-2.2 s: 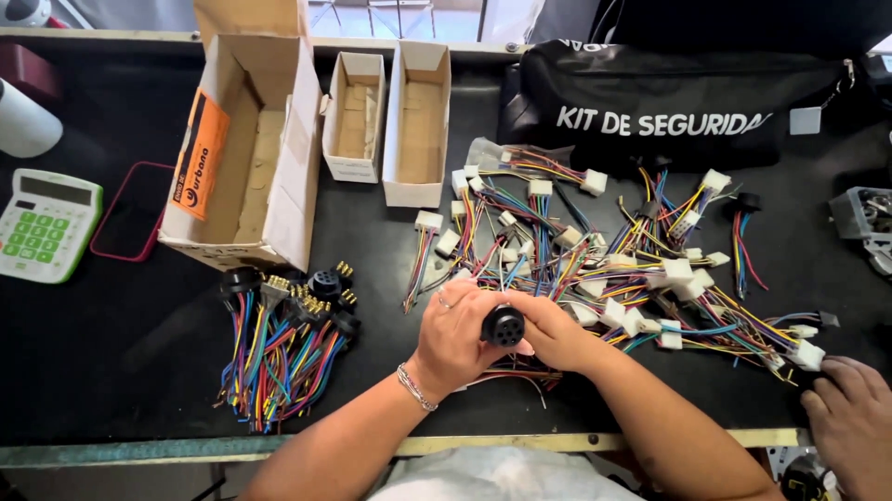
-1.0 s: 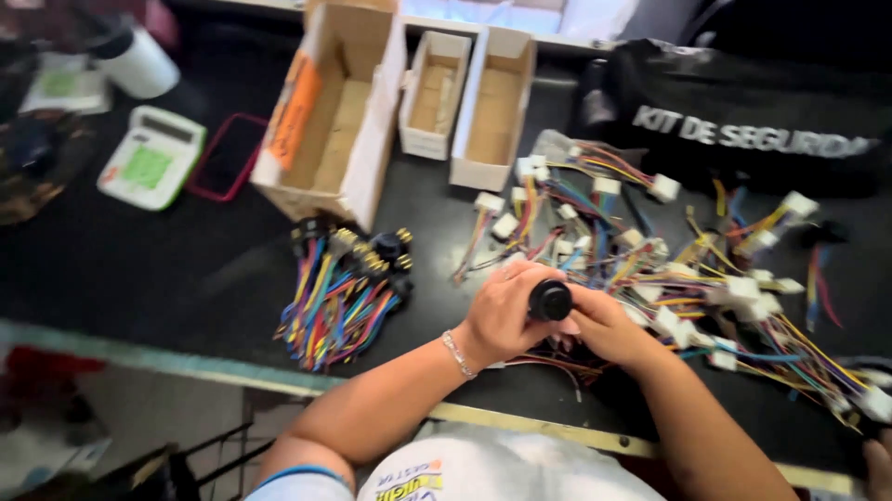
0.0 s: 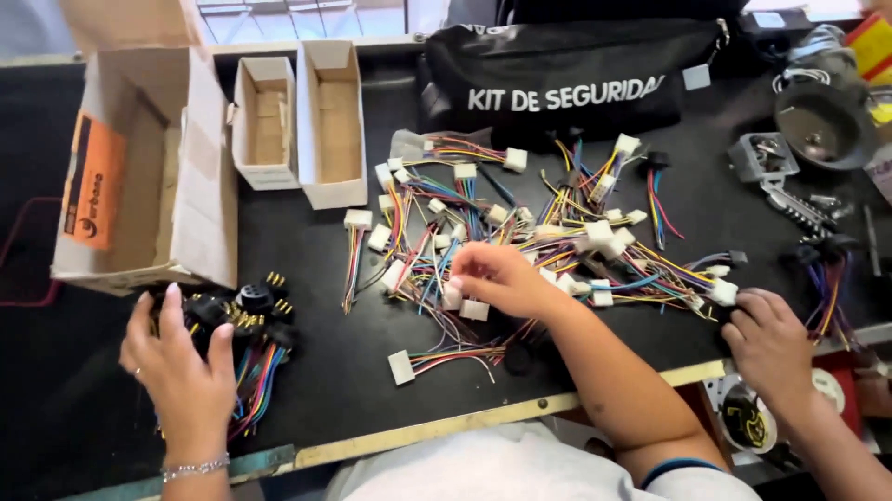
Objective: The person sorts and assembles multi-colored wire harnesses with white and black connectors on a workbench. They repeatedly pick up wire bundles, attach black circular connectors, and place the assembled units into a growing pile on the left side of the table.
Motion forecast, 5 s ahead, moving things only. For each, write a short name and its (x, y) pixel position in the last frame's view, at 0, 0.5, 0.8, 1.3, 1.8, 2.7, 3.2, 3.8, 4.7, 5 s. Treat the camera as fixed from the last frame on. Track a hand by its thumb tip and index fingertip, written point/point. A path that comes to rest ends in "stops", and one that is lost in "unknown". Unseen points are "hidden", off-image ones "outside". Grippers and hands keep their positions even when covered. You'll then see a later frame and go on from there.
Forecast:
wire harness with round black connector: (656, 188) (656, 188) (654, 177) (666, 168) (487, 207) (401, 304) (398, 300) stops
left hand: (226, 325)/(172, 291) (435, 318)/(425, 282) (459, 307)/(462, 286) (472, 325)/(474, 308) (449, 313)/(437, 260) (443, 318)/(421, 269) (446, 311)/(426, 266) stops
right hand: (453, 281)/(457, 283) (650, 171)/(662, 167) (644, 203)/(662, 208) (683, 180)/(684, 180) (515, 255)/(513, 243) (443, 304)/(435, 262) (451, 337)/(447, 295) (454, 333)/(446, 293) (444, 348)/(438, 311) (449, 342)/(443, 305)

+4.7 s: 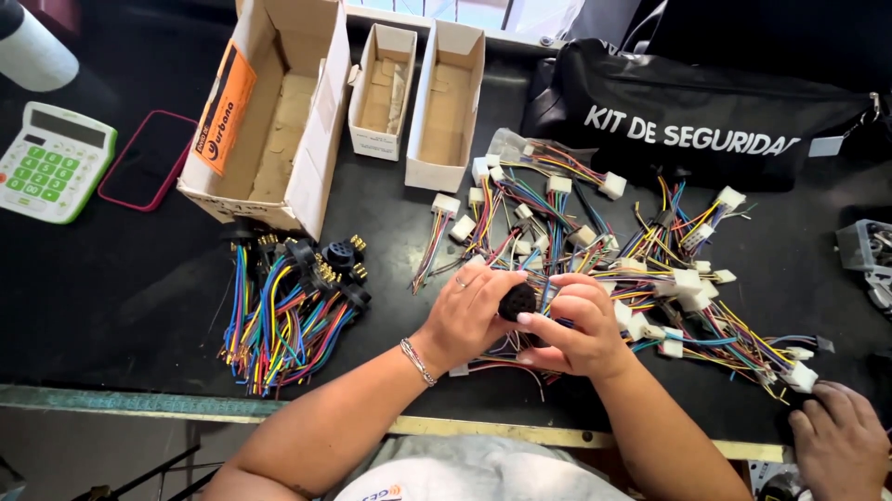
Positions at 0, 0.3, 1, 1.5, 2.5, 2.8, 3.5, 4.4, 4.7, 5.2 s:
wire harness with round black connector: (517, 302) (516, 303) (514, 300) (277, 274) (248, 257) hidden hidden hidden hidden hidden
wire harness with black and blue round connector: (661, 223) (661, 223) (661, 223) hidden hidden (664, 200) (654, 195) (510, 297) stops
left hand: (535, 321)/(523, 270) (535, 322)/(523, 274) (532, 323)/(519, 272) (316, 280)/(249, 226) (246, 281)/(238, 247) (323, 293)/(320, 277) (523, 304)/(538, 279) (501, 297)/(508, 280) stops
right hand: (516, 358)/(521, 320) (523, 353)/(527, 315) (521, 345)/(525, 311) (545, 337)/(554, 308) (590, 271)/(585, 271) (658, 199)/(664, 184) (649, 208)/(684, 173) (515, 316)/(529, 293) (519, 312)/(534, 282) (518, 313)/(535, 289)

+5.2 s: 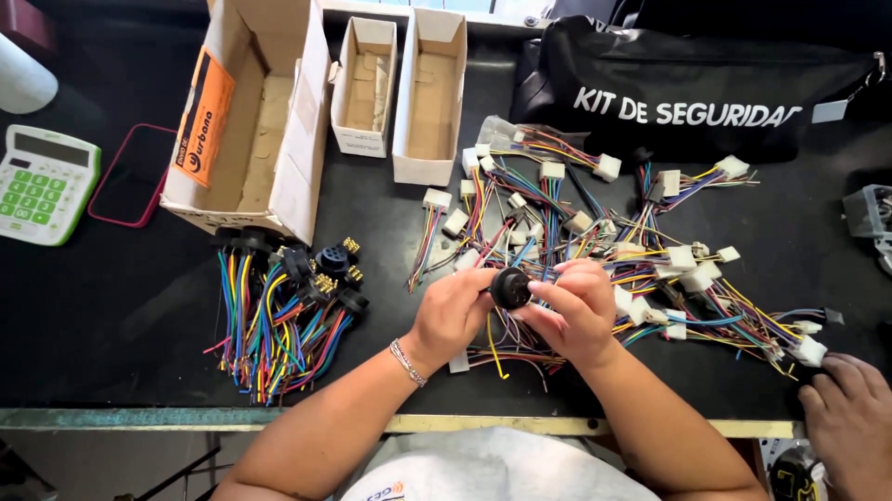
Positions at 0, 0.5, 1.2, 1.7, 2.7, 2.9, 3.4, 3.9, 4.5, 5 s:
wire harness with black and blue round connector: (510, 289) (510, 289) (510, 289) (459, 276) (275, 271) stops
wire harness with round black connector: (644, 173) (644, 173) (644, 173) (644, 173) (647, 159) (642, 160) (609, 233) (540, 298) (534, 302) (533, 305)
left hand: (500, 292)/(504, 275) (498, 293)/(500, 276) (498, 293)/(502, 275) (442, 281)/(450, 257) (301, 315)/(243, 270) (361, 319)/(325, 284) (541, 291)/(536, 236) (523, 294)/(530, 281) (518, 293)/(522, 283) (520, 297)/(520, 289)
right hand: (517, 308)/(533, 283) (518, 309)/(526, 298) (518, 307)/(523, 291) (527, 309)/(533, 286) (626, 173)/(662, 163) (626, 168)/(657, 150) (576, 250)/(619, 201) (513, 321)/(536, 275) (515, 327)/(532, 276) (518, 332)/(534, 278)

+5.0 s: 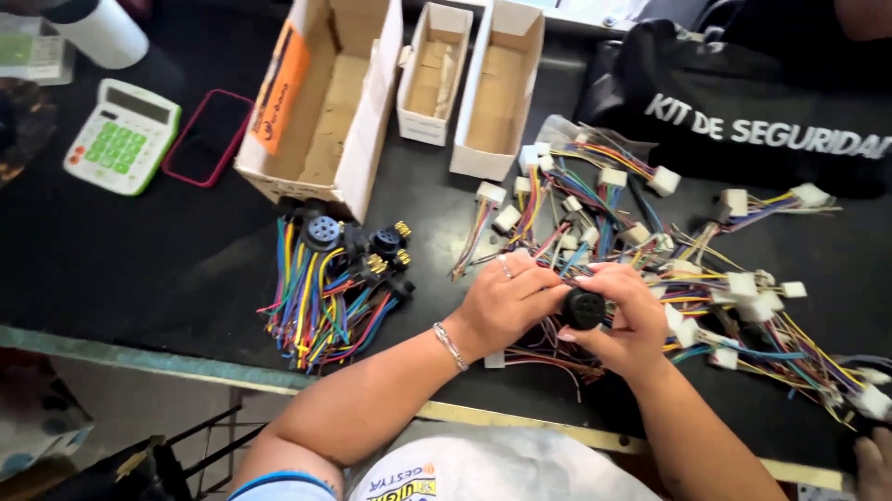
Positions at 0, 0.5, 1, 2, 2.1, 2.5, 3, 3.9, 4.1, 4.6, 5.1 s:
wire harness with round black connector: (583, 309) (582, 308) (553, 304) (277, 250) (278, 244) (281, 245) hidden hidden hidden hidden hidden
wire harness with round black connector: (629, 387) (629, 387) (629, 387) (629, 387) (627, 391) (623, 389) (604, 327) (547, 287) stops
left hand: (568, 299)/(568, 292) (567, 293)/(568, 286) (543, 288)/(563, 273) (296, 278)/(271, 244) (290, 284)/(267, 240) (283, 280)/(254, 238) (552, 344)/(556, 294) (532, 278)/(549, 263) stops
right hand: (560, 335)/(583, 283) (559, 330)/(583, 284) (563, 320)/(599, 270) (632, 379)/(638, 357) (625, 423)/(632, 379) (603, 412)/(614, 373) (570, 365)/(601, 307) (536, 302)/(559, 280) (536, 297)/(552, 277) (539, 299)/(560, 278) (541, 298)/(561, 297)

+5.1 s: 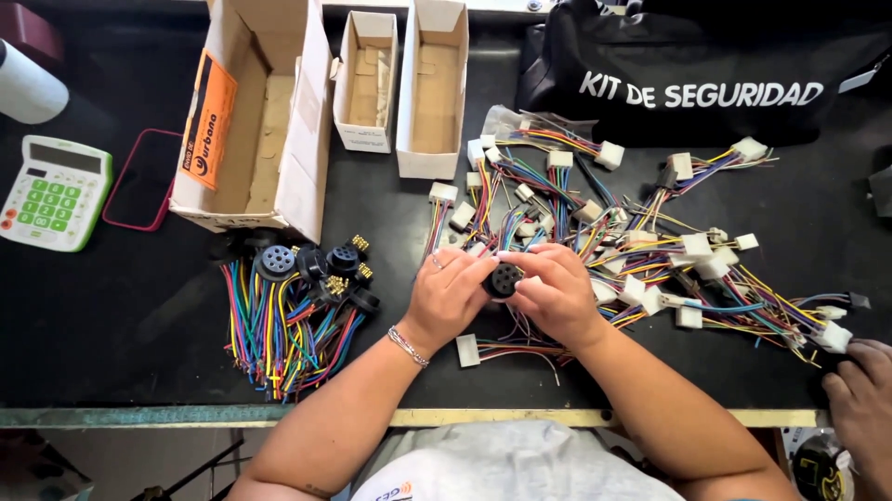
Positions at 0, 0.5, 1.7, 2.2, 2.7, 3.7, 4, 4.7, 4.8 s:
wire harness with black and blue round connector: (276, 266) (276, 266) (276, 266) (276, 266) (279, 269) (369, 259) (385, 237) (399, 238) (395, 239)
wire harness with round black connector: (505, 280) (506, 277) (245, 280) (249, 280) hidden hidden hidden hidden hidden
bundle of colored harnesses with round connectors: (294, 313) (294, 313) (294, 313) (294, 313) (299, 302) (373, 285) (384, 271) stops
left hand: (486, 273)/(497, 257) (487, 275)/(496, 260) (299, 299)/(216, 271) (312, 313)/(229, 277) (328, 342)/(254, 301) (398, 345)/(330, 289) (408, 320)/(343, 270) (420, 317)/(359, 266) (411, 313)/(355, 267)
right hand: (498, 291)/(516, 287) (503, 289)/(496, 287) (487, 328)/(467, 322) (495, 321)/(477, 316) (474, 380)/(456, 370) (467, 372)/(461, 364) (475, 362)/(471, 353) (477, 359)/(474, 349) (478, 354)/(476, 344)

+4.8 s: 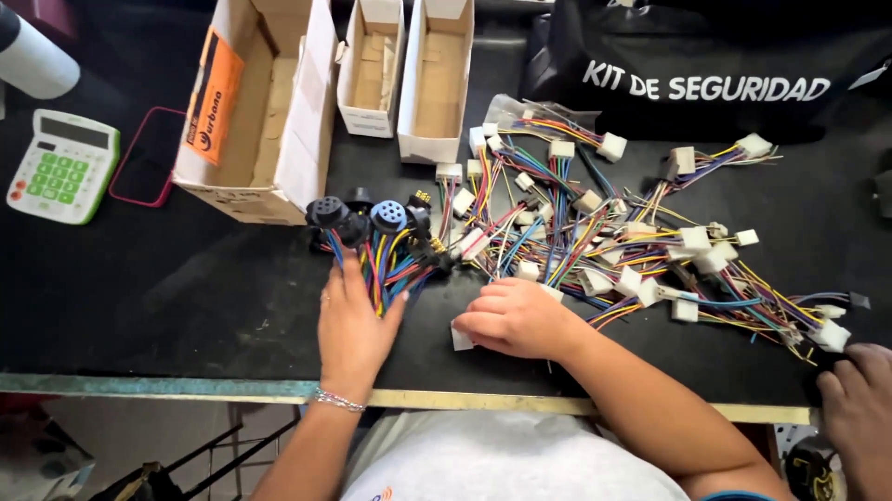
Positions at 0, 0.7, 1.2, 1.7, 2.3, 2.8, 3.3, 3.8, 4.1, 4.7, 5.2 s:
wire harness with black and blue round connector: (389, 221) (352, 211) (347, 204) stops
bundle of colored harnesses with round connectors: (376, 252) (345, 252) stops
left hand: (402, 295)/(348, 247) (367, 302)/(304, 246) (397, 447)/(426, 436) (419, 478)/(445, 483) (606, 492)/(656, 500) (599, 445)/(630, 460) (601, 445)/(634, 457) (596, 444)/(628, 452) (592, 441)/(626, 450) (592, 455)/(616, 461) (597, 468)/(606, 468)
right hand: (464, 334)/(464, 326) (480, 326)/(473, 311) (461, 344)/(451, 322) (453, 336)/(446, 320) (467, 320)/(465, 303) (476, 296)/(465, 283) (491, 276)/(477, 284) (483, 296)/(471, 293) (483, 298)/(470, 289) (518, 270)/(539, 274) (566, 224)/(577, 245)

